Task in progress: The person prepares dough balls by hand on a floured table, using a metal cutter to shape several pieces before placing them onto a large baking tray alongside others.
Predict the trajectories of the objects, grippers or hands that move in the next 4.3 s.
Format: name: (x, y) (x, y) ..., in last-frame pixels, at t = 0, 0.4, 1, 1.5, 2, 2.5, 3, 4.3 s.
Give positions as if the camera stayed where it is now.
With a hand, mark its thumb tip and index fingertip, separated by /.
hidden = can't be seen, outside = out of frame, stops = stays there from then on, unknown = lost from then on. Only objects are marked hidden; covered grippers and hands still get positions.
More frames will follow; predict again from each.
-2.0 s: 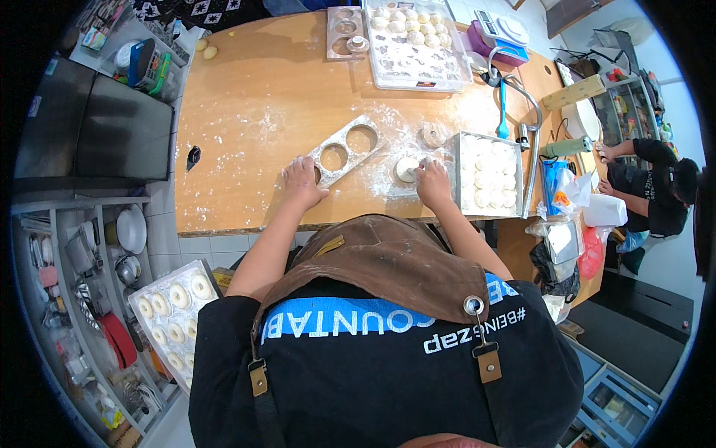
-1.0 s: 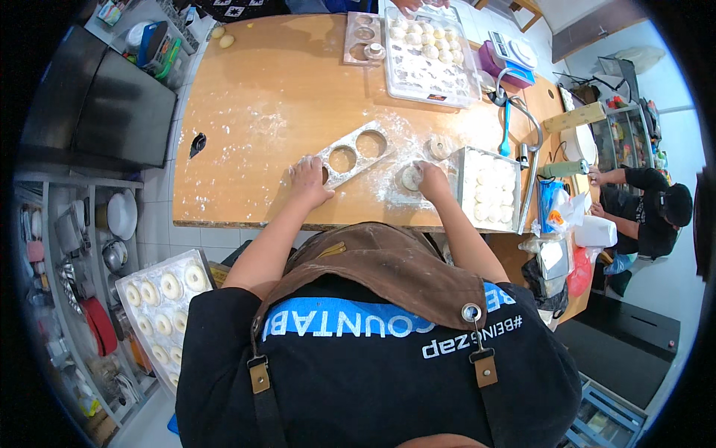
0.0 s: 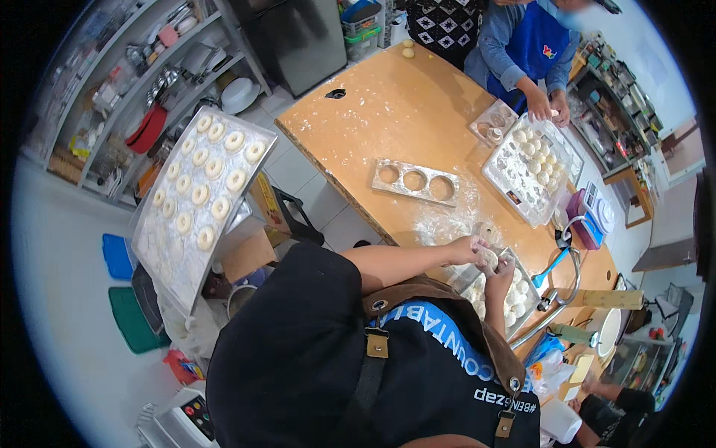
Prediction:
ring-shaped dough piece: (488, 259) (503, 266) (515, 284) (514, 283) (506, 289) (509, 291) (501, 290) (517, 275)
left hand: (483, 265)/(488, 247) (497, 274)/(499, 256) (526, 283)/(519, 273) (516, 271)/(515, 269) (511, 271)/(511, 277) (513, 273)/(512, 277) (511, 267)/(504, 278) (528, 252)/(522, 265)
right hand: (480, 263)/(495, 256) (500, 273)/(515, 269) (520, 282)/(535, 276) (508, 286)/(537, 277) (503, 287)/(538, 280) (505, 291)/(535, 281) (500, 294)/(511, 285) (540, 275)/(528, 271)

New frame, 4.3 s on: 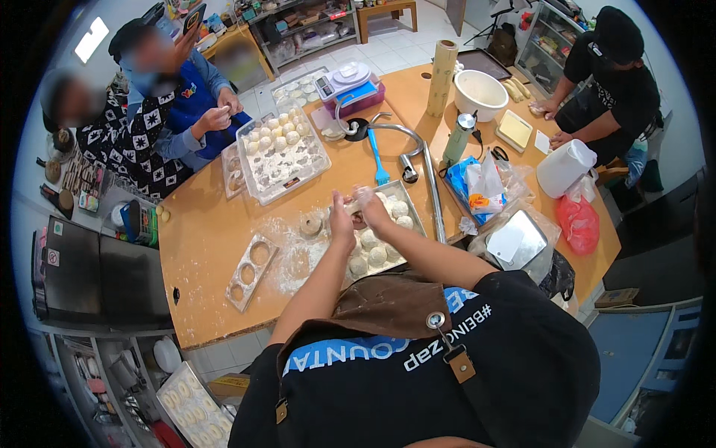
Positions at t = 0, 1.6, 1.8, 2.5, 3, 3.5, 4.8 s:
left hand: (331, 194)/(350, 198) (340, 199)/(343, 208) (337, 204)/(340, 212) (333, 197)/(353, 203) (337, 192)/(354, 200) (324, 196)/(347, 198) (322, 191)/(348, 191)
right hand: (360, 185)/(355, 195) (387, 208)/(389, 203) (391, 216)/(391, 211) (356, 206)/(351, 206) (355, 214)/(354, 192) (351, 186)/(348, 190) (360, 178)/(354, 179)

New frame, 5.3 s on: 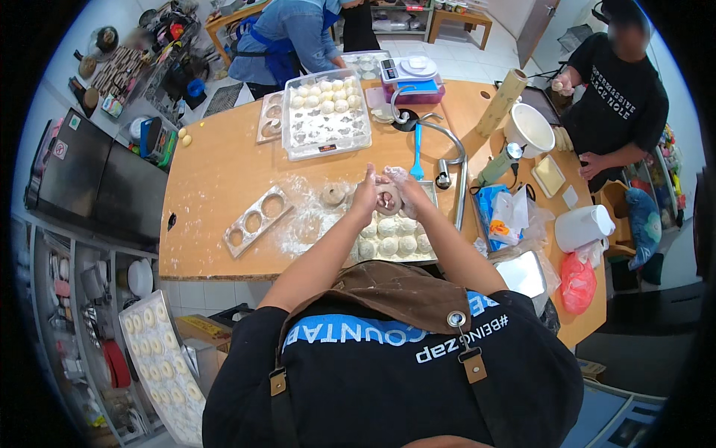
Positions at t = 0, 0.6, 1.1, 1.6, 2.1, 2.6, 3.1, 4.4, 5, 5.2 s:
ring-shaped dough piece: (387, 198) (382, 196) (380, 187) (385, 186) (389, 181) (392, 184) (359, 193) (183, 374) (184, 389) (184, 399)
left hand: (367, 164)/(386, 180) (366, 162)/(384, 178) (355, 159)/(380, 170) (367, 158)/(388, 173) (370, 154)/(390, 170) (380, 153)/(394, 167) (335, 164)/(358, 175) (168, 386)/(174, 371) (172, 405)/(177, 390) (175, 412)/(178, 399)
right hand: (391, 167)/(389, 170) (383, 168)/(378, 170) (389, 162)/(385, 161) (394, 160)/(390, 160) (393, 157)/(389, 159) (402, 156)/(393, 160) (358, 167)/(351, 173) (162, 367)/(167, 367) (165, 391)/(169, 392) (169, 403)/(171, 402)

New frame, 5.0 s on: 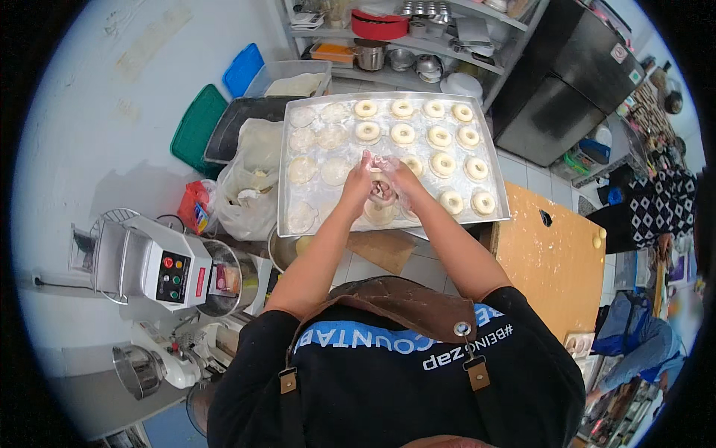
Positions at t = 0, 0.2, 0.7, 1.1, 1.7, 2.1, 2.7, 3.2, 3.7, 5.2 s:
ring-shaped dough piece: (381, 187) (365, 177) (355, 133) (343, 123) (343, 114) (348, 114) (343, 115) (344, 114) (336, 114) (369, 124)
left hand: (361, 153)/(379, 166) (346, 148)/(363, 159) (331, 111)/(351, 121) (329, 97)/(341, 109) (328, 90)/(334, 106) (338, 97)/(341, 105) (336, 125)/(340, 112) (331, 118)/(334, 102) (321, 109)/(313, 96) (353, 96)/(373, 109)
right hand: (384, 154)/(379, 155) (364, 151)/(363, 150) (365, 113)/(367, 112) (349, 104)/(348, 107) (348, 103)/(351, 104) (357, 110)/(359, 104) (353, 128)/(350, 116) (360, 120)/(359, 106) (345, 115)/(346, 108) (379, 100)/(385, 103)

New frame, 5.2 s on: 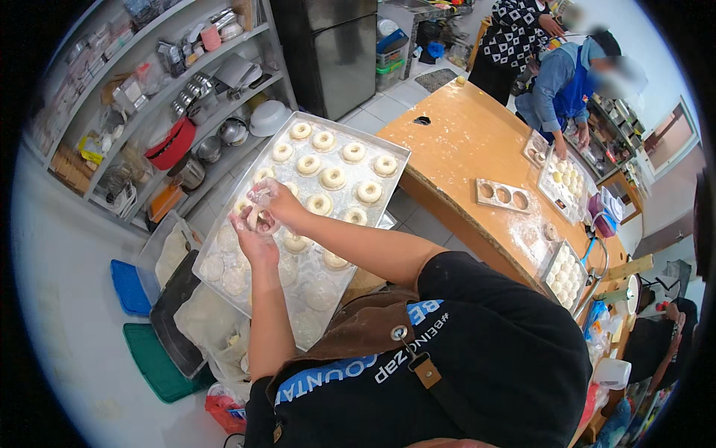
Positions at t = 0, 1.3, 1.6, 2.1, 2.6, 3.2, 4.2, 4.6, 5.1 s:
ring-shaped dough piece: (262, 220) (266, 226) (261, 223) (243, 239) (231, 232) (233, 231) (230, 221) stops
left hand: (229, 215)/(250, 207) (223, 214)/(250, 208) (223, 216)/(248, 212) (207, 245)/(227, 236) (201, 231)/(215, 235) (231, 246)/(224, 235) (237, 268)/(225, 255) (280, 270)/(254, 246) (408, 225)/(396, 193)
right hand: (249, 196)/(253, 193) (249, 201)/(248, 199) (245, 199)/(245, 199) (232, 217)/(234, 219) (223, 218)/(227, 216) (244, 228)/(232, 223) (262, 226)/(257, 222) (348, 241)/(332, 222) (527, 232)/(533, 222)

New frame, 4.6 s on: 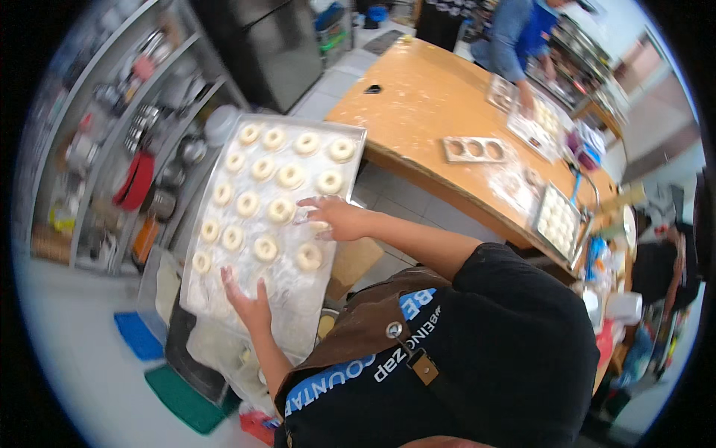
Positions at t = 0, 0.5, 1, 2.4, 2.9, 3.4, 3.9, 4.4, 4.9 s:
three-hole rectangular dough mold: (474, 149) (474, 149) (474, 149) (468, 156) (483, 163) (501, 186) stops
round clear dough press: (533, 177) (533, 177) (533, 177) (524, 179) (547, 185) (574, 207) (574, 211) (552, 196) (547, 194)
white dough ball: hidden hidden (569, 235) (510, 185) stops
left hand: (261, 284)/(230, 267) (377, 208)/(355, 178) (496, 199)/(497, 167) (452, 172)/(453, 145) (468, 177)/(472, 150) (484, 198)/(490, 174) (485, 201)/(489, 176) (481, 201)/(486, 176) (475, 200)/(488, 178)
right hand: (319, 238)/(299, 223) (508, 184)/(513, 172) (563, 233)/(562, 229) (525, 189)/(525, 175) (535, 195)/(544, 184) (560, 211)/(571, 201) (561, 217)/(571, 207) (539, 207)/(547, 195) (535, 206)/(545, 194)

